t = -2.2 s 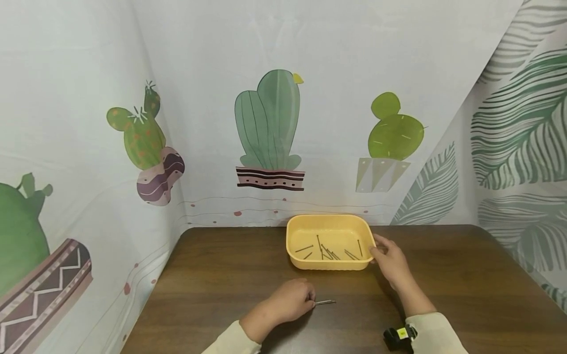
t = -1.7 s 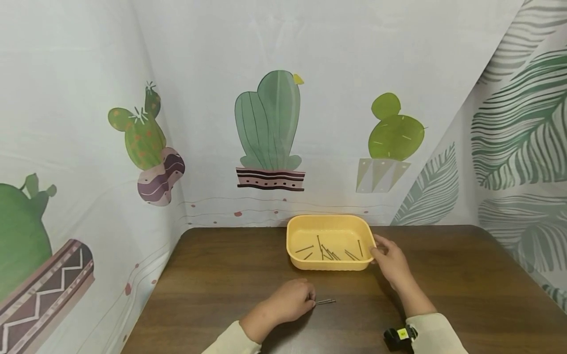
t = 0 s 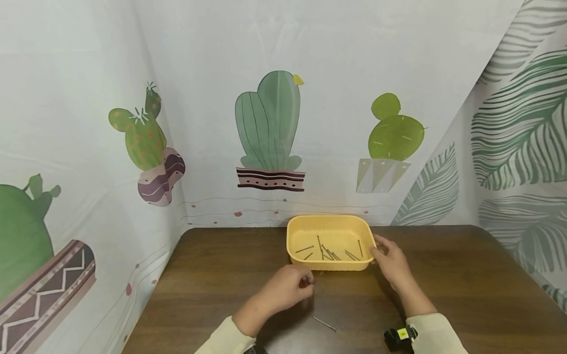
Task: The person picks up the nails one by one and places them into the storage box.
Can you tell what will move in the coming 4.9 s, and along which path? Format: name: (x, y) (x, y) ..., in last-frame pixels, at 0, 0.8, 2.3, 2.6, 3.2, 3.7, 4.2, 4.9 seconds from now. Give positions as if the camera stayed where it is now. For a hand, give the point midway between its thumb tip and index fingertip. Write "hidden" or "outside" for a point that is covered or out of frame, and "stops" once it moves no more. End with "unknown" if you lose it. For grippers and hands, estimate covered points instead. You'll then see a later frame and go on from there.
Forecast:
thin metal nail: (315, 277) (308, 239) (298, 250) stops
left hand: (314, 288) (309, 248) (306, 218) (306, 220) (306, 223) (310, 237) (318, 263) (322, 319)

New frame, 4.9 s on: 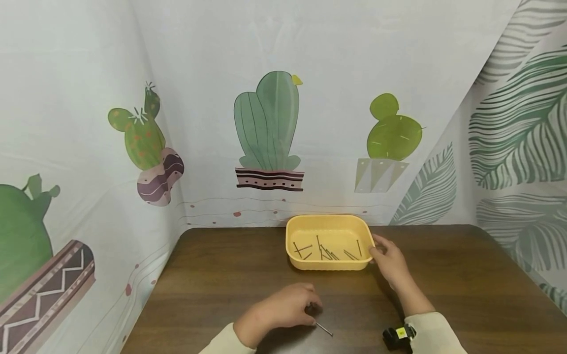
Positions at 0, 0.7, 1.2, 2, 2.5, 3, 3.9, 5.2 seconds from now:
thin metal nail: (322, 326) (323, 325) (323, 324) (316, 321) (316, 320) (316, 319) (305, 289) (305, 236)
left hand: (320, 318) (318, 324) (316, 325) (306, 327) (307, 327) (306, 326) (304, 295) (308, 244)

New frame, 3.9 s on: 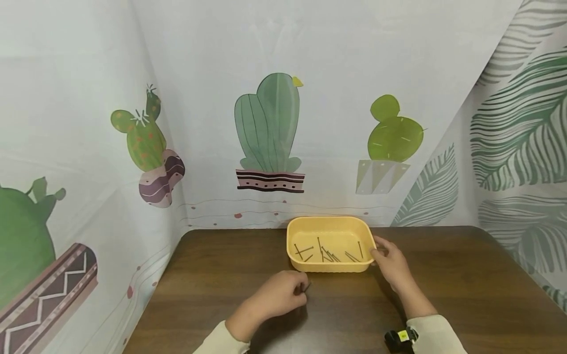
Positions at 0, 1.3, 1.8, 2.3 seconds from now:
thin metal nail: (307, 291) (306, 238) (306, 227) (306, 226)
left hand: (305, 297) (309, 246) (309, 234) (309, 231)

